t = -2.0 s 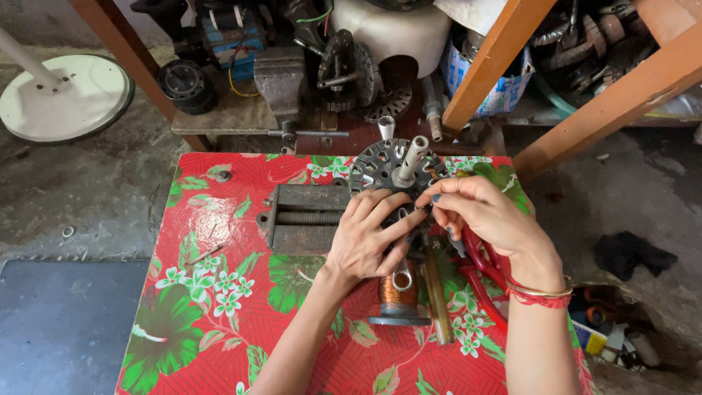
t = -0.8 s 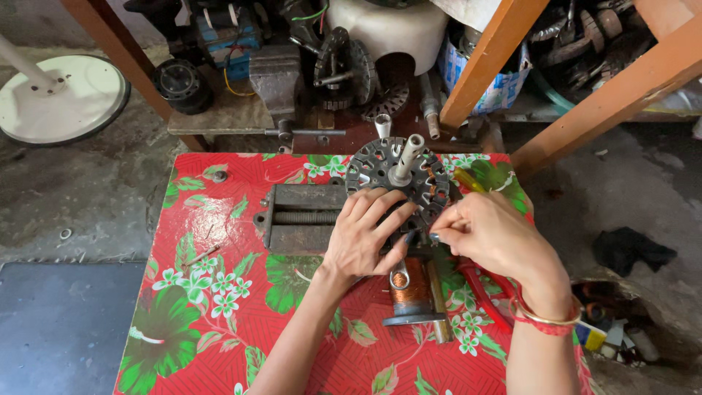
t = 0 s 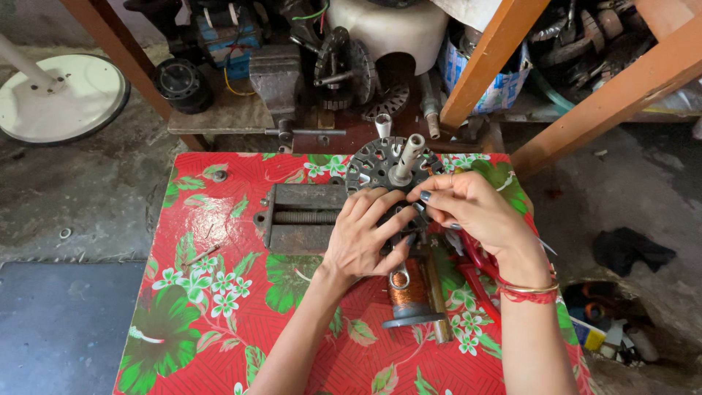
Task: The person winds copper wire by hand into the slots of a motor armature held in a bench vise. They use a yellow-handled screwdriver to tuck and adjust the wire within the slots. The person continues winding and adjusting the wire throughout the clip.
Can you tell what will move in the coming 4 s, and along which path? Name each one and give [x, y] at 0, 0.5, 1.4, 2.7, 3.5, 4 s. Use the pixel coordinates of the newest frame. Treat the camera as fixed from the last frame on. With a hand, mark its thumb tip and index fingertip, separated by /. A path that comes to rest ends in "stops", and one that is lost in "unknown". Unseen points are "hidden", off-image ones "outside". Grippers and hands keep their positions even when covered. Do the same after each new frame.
thin copper wire strand: [419, 199] [437, 198] [432, 232] [426, 236] [426, 210] [433, 195]
right hand: [427, 200]/[413, 201] [448, 200]/[445, 199] [439, 216]/[430, 215] [436, 239]/[431, 240] [462, 189]/[437, 195] [461, 191]/[429, 194]

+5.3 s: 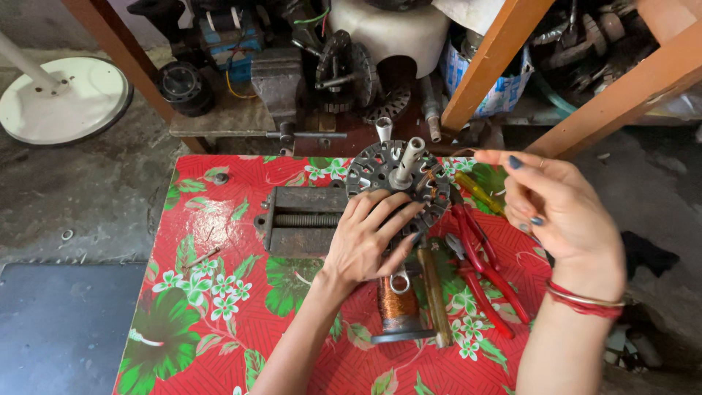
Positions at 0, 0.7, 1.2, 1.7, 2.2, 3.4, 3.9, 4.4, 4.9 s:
thin copper wire strand: [463, 153] [434, 191] [446, 213] [444, 216] [426, 240] [427, 233] [424, 235] stops
right hand: [515, 165]/[486, 163] [442, 192]/[437, 181] [455, 215]/[452, 210] [451, 215]/[451, 218] [438, 225]/[425, 221] [424, 233]/[424, 233] [427, 238]/[430, 237] stops

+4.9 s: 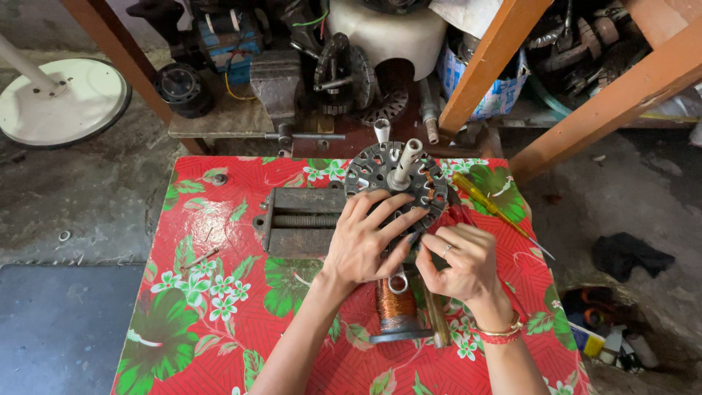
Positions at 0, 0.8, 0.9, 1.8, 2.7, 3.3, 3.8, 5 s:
thin copper wire strand: [421, 238] [428, 228] [431, 224] [420, 205] [442, 207] [425, 233] [423, 233] [428, 226]
right hand: [423, 243]/[427, 240] [432, 228]/[435, 227] [433, 226]/[434, 228] [444, 233]/[423, 205] [449, 214]/[452, 208] [426, 231]/[426, 229] [419, 235]/[422, 234] [435, 225]/[434, 222]

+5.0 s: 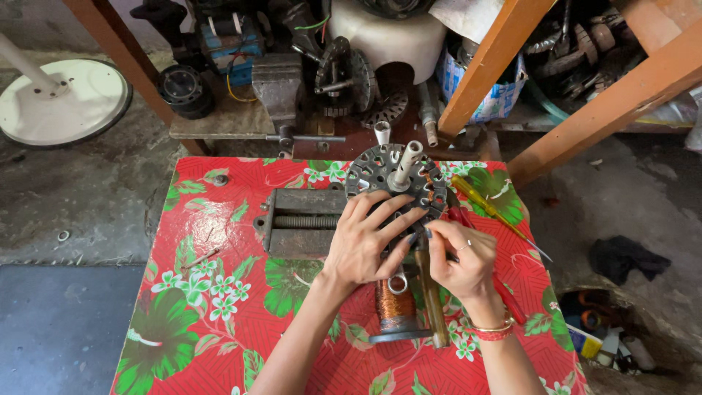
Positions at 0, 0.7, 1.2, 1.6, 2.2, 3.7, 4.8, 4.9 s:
yellow-handled screwdriver: [491, 208] [491, 208] [491, 208] [491, 208] [491, 208] [491, 208] [581, 145] [579, 150]
thin copper wire strand: [427, 228] [430, 208] [414, 196] [441, 188] [442, 218] [422, 241] [429, 196] [429, 196]
right hand: [434, 227]/[433, 225] [435, 215]/[435, 206] [425, 198]/[419, 181] [454, 189]/[445, 171] [448, 219]/[446, 219] [415, 241]/[417, 235] [539, 154]/[527, 156] [544, 156]/[530, 160]

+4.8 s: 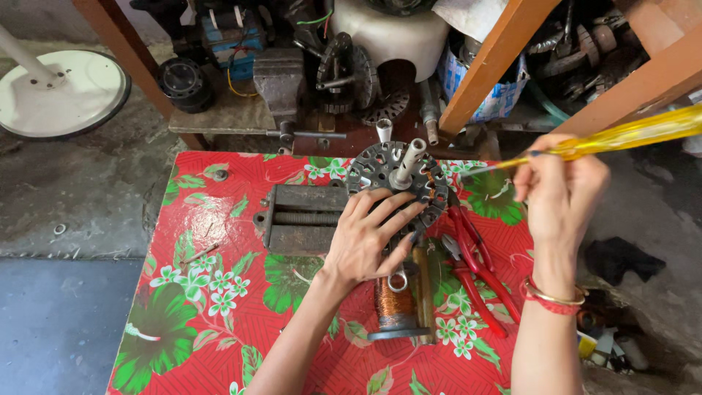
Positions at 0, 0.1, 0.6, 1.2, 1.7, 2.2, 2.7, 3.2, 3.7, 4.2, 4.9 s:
yellow-handled screwdriver: [581, 146] [579, 151] [533, 151] [528, 149] [537, 171] [535, 183] [530, 203] [566, 221] [451, 194] [453, 213] [453, 213]
thin copper wire strand: [429, 197] [429, 197] [429, 197] [429, 197] [429, 197] [429, 197] [429, 197] [429, 197] [429, 197] [429, 197] [433, 225]
right hand: [539, 154]/[527, 156] [544, 156]/[531, 160] [501, 161]/[493, 167] [494, 159]/[489, 161] [492, 170]/[488, 172] [459, 192]/[454, 192] [451, 199]/[445, 200] [491, 204]/[474, 209] [459, 206]/[462, 197] [460, 223]/[457, 210] [439, 226]/[435, 225]

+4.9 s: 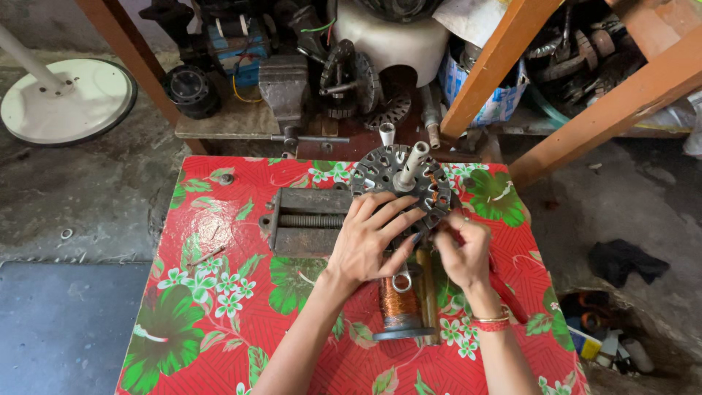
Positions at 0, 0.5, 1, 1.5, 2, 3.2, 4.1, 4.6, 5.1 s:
thin copper wire strand: [437, 227] [427, 235] [428, 234] [432, 222] [434, 220] [439, 216] [448, 213] [440, 226] [429, 232]
left hand: [412, 241]/[420, 209] [413, 239]/[420, 208] [413, 241]/[420, 206] [412, 239]/[420, 207] [403, 246]/[426, 226] [408, 244]/[427, 213] [413, 242]/[425, 206] stops
right hand: [441, 229]/[438, 228] [430, 237]/[431, 233] [433, 233]/[434, 230] [438, 224]/[439, 218] [441, 223]/[440, 215] [443, 221]/[446, 213] [449, 218]/[456, 215] [433, 225]/[448, 222] [428, 235]/[443, 243]

